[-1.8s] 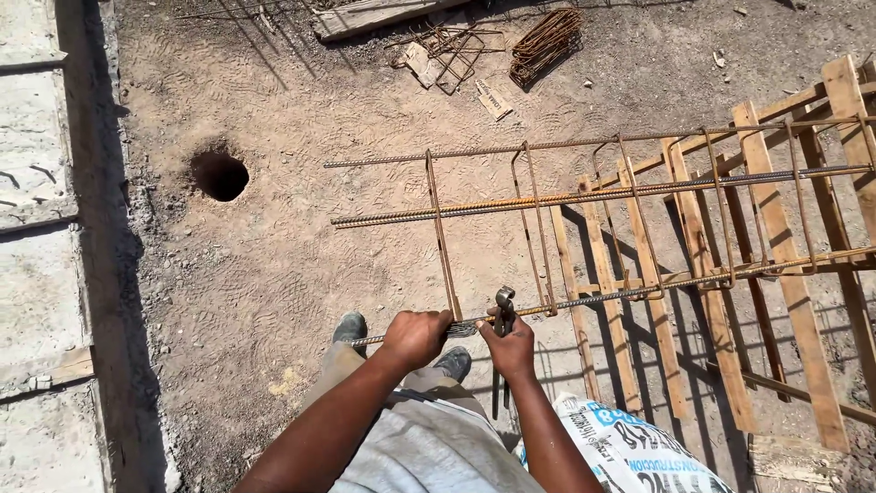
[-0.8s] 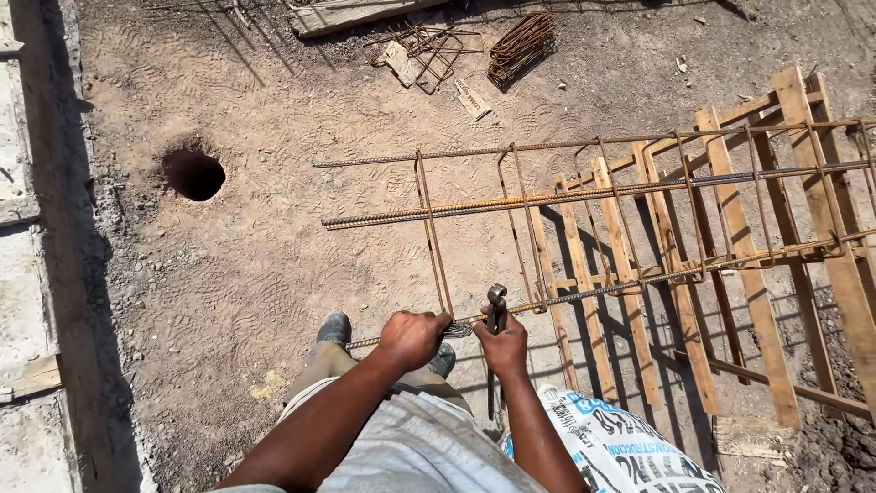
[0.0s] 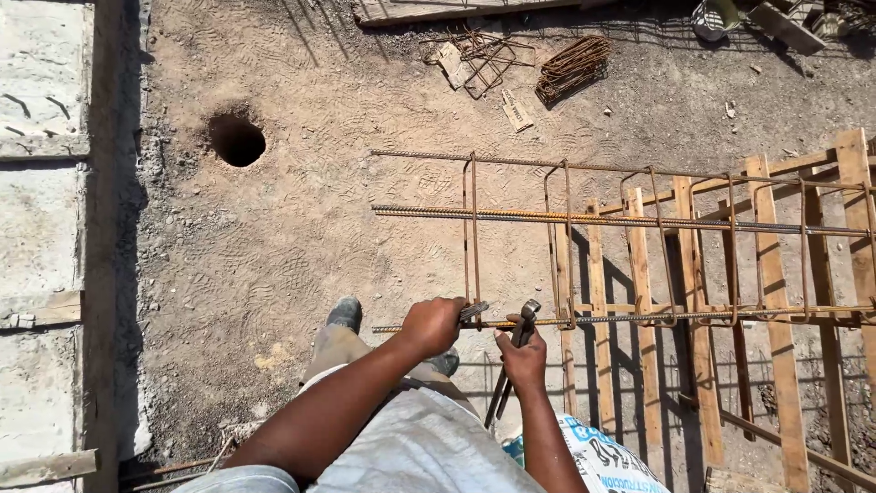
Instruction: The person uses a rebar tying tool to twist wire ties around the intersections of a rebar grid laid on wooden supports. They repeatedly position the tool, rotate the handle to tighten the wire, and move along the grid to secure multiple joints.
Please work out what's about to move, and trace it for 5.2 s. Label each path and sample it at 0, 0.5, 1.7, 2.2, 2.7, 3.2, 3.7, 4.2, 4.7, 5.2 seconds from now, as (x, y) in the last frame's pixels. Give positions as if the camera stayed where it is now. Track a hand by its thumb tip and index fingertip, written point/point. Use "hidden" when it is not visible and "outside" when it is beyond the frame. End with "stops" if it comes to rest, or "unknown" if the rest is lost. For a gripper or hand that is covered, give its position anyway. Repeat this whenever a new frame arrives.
long-handled steel tying pincers: (513, 356) (507, 349) (571, 356) (610, 251) (618, 272) stops
folded bundle of tie wire: (465, 314) (478, 309) (477, 307) (472, 305) (467, 322) (414, 243) (537, 436) (468, 379) stops
left hand: (459, 321)/(461, 320) (472, 321)/(466, 317) (474, 318)/(466, 312) (469, 319)/(466, 316) (479, 335)/(472, 339) (417, 214)/(429, 241) (493, 343)/(482, 333) (476, 310)/(458, 312) (472, 309)/(460, 305) (461, 282)/(460, 291)
right hand: (500, 333)/(508, 320) (493, 331)/(502, 315) (554, 318)/(590, 307) (594, 245)/(620, 225) (494, 357)/(486, 354) (493, 390)/(493, 370) (542, 376)/(530, 360) (475, 338)/(470, 321) (459, 323)/(452, 328) (461, 324)/(454, 325)

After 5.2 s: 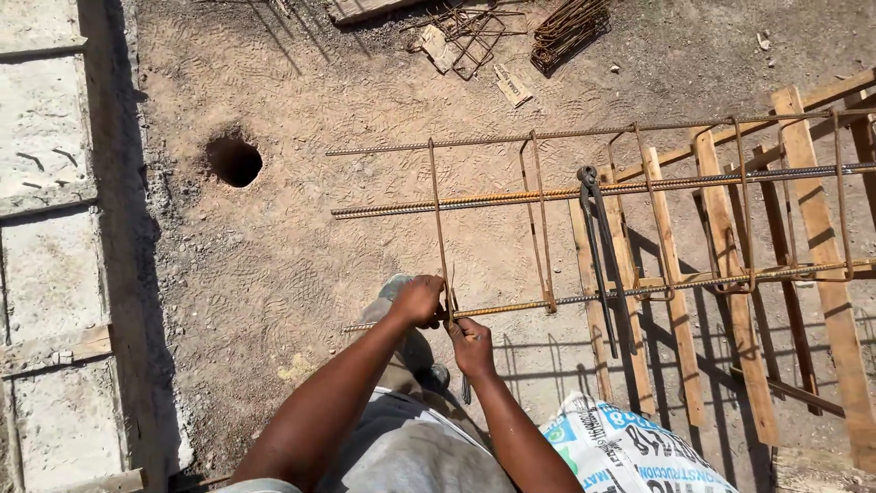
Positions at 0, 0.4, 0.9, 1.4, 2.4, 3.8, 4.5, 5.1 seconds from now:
long-handled steel tying pincers: (602, 253) (602, 253) (602, 253) (602, 253) (602, 253) (602, 253) (552, 347) (449, 434)
folded bundle of tie wire: (465, 385) (466, 384) (472, 383) hidden hidden (438, 379) (431, 390) (431, 390)
left hand: (442, 282)/(445, 290) (445, 259)/(438, 276) (452, 342)/(439, 319) (445, 332)/(438, 317) (436, 308)/(447, 299) (441, 332)/(442, 315) (461, 304)/(445, 279) (460, 309)/(443, 280)
right hand: (451, 324)/(444, 326) (455, 323)/(449, 326) (455, 327)/(452, 337) (449, 322)/(452, 335) (444, 326)/(448, 334) (430, 353)/(439, 334) (545, 365)/(533, 362) (441, 471)/(449, 427)

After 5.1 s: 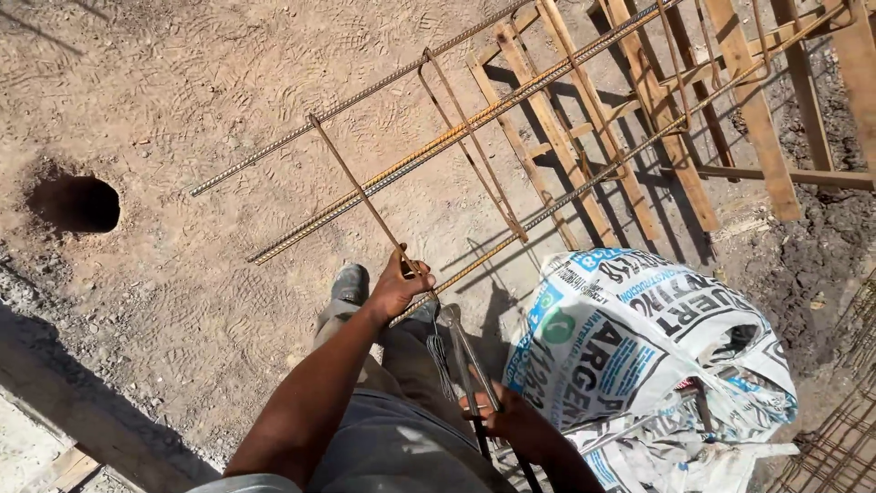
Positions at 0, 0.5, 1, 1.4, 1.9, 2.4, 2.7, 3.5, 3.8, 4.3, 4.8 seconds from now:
long-handled steel tying pincers: (479, 390) (481, 381) (480, 372) (480, 365) (461, 351) (480, 398) (479, 378) (631, 344) (699, 111) (644, 57) (661, 70)
folded bundle of tie wire: (439, 364) (439, 364) (439, 364) (439, 364) (439, 364) (441, 374) (421, 374) (488, 342) (494, 247) (513, 219) (570, 288)
left hand: (436, 277)/(400, 246) (436, 281)/(403, 245) (436, 284)/(406, 255) (430, 281)/(399, 251) (427, 299)/(407, 286) (431, 338)/(479, 352) (445, 361)/(468, 350) (510, 357)/(493, 355) (519, 247)/(501, 238) (531, 228)/(518, 221) (567, 302)/(555, 285)
right hand: (486, 421)/(473, 377) (502, 407)/(491, 397) unknown

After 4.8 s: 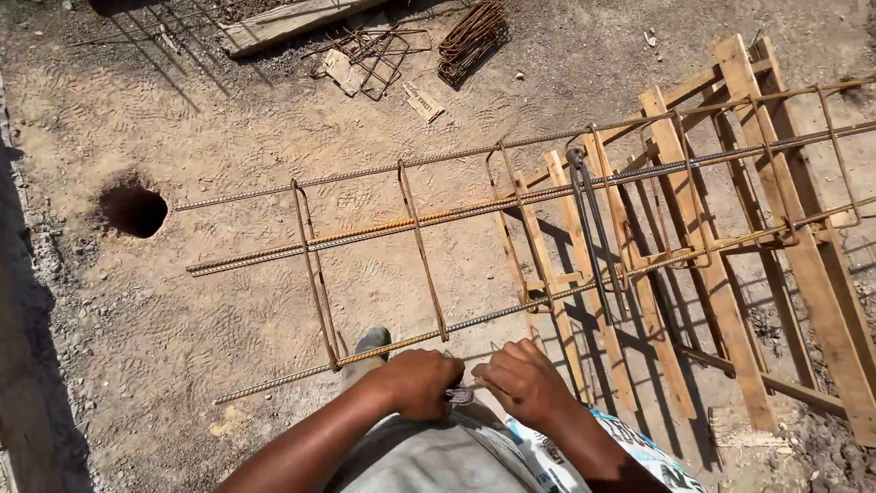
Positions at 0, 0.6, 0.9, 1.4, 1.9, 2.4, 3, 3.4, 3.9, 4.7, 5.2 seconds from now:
folded bundle of tie wire: (456, 396) (375, 301) (494, 352) (508, 451) (496, 404) (484, 356) (481, 347) (498, 348) (491, 358) (420, 371) (487, 412)
left hand: (445, 406)/(444, 388) (357, 268)/(383, 294) (470, 317)/(518, 335) (445, 329)/(430, 328) (448, 333)/(442, 325) (429, 322)/(427, 336) (449, 360)/(434, 349) (429, 344)/(427, 330) (425, 344)/(433, 321) (425, 383)/(447, 353) (400, 387)/(420, 367)
right hand: (480, 382)/(474, 370) (513, 429)/(489, 414) (541, 398)/(537, 359) (485, 386)/(476, 368) (442, 340)/(439, 345) (446, 340)/(443, 346) (439, 345)/(448, 354) (445, 343)/(451, 348) (439, 342)/(445, 348) (413, 381)/(424, 356) (579, 254)/(610, 224)

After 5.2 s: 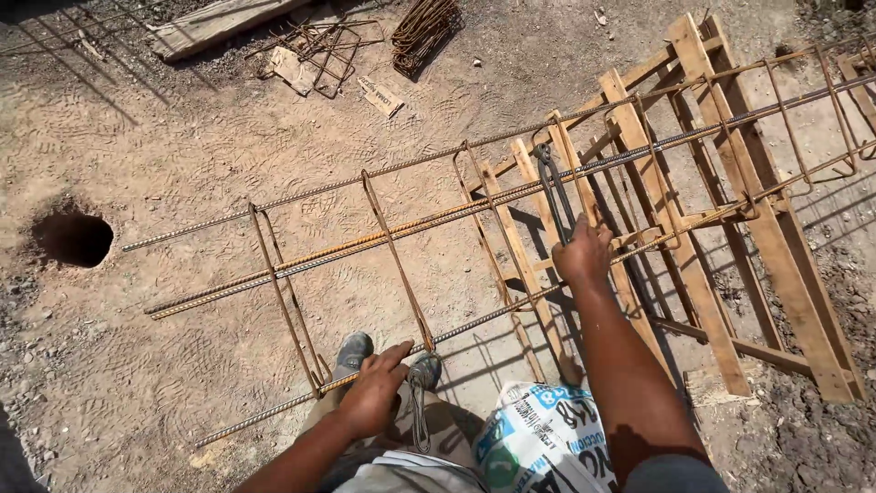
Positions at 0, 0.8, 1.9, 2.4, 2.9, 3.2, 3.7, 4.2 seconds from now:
long-handled steel tying pincers: (563, 219) (457, 449) (466, 458) (468, 463) (460, 465) (437, 429) (433, 400) (474, 440)
folded bundle of tie wire: (419, 414) (419, 414) (419, 414) (419, 414) (419, 414) (419, 414) (419, 414) (465, 417)
left hand: (386, 404)/(405, 380) (434, 345)/(409, 300) (438, 353)/(411, 311) (436, 356)/(409, 319) (438, 364)/(411, 325) (440, 360)/(408, 322) (453, 367)/(422, 335) (489, 434)/(483, 430)
right hand: (556, 249)/(584, 216) outside/(449, 460) (478, 491)/(458, 443) outside/(502, 490) outside (449, 469)/(453, 449) (435, 428)/(444, 397) (482, 485)/(473, 449)

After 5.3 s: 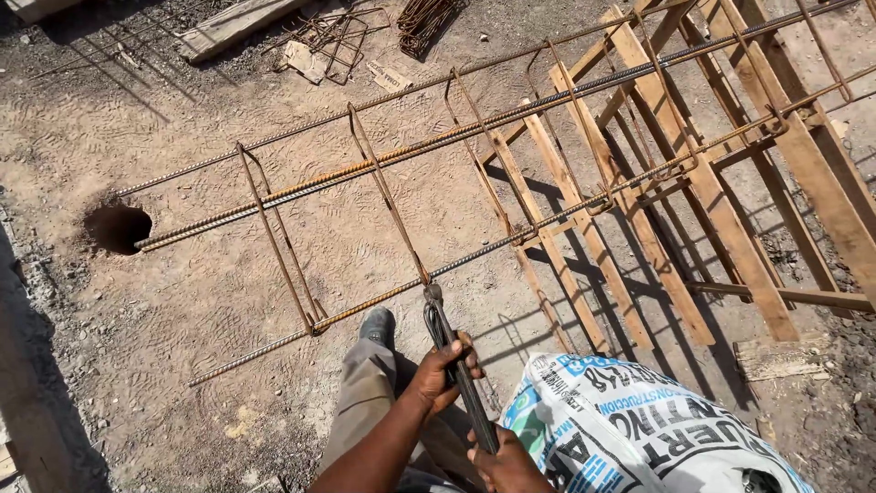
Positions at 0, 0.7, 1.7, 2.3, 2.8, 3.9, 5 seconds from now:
long-handled steel tying pincers: (463, 373) (463, 364) (603, 348) (712, 129) (638, 99) (647, 94) (647, 94)
folded bundle of tie wire: (439, 336) (454, 326) (460, 286) (499, 194) (500, 197) (525, 197) (610, 266)
left hand: (461, 341)/(469, 337) (471, 336)/(436, 335) (479, 293)/(449, 288) (517, 215)/(495, 211) (525, 212)/(515, 212) (519, 218)/(514, 194) (587, 261)/(606, 298)
right hand: (475, 446)/(473, 435) (471, 443)/(481, 451) (576, 413)/(575, 389) (699, 203)/(693, 195) (638, 161)/(644, 146) (558, 191)/(544, 180) (624, 250)/(603, 249)

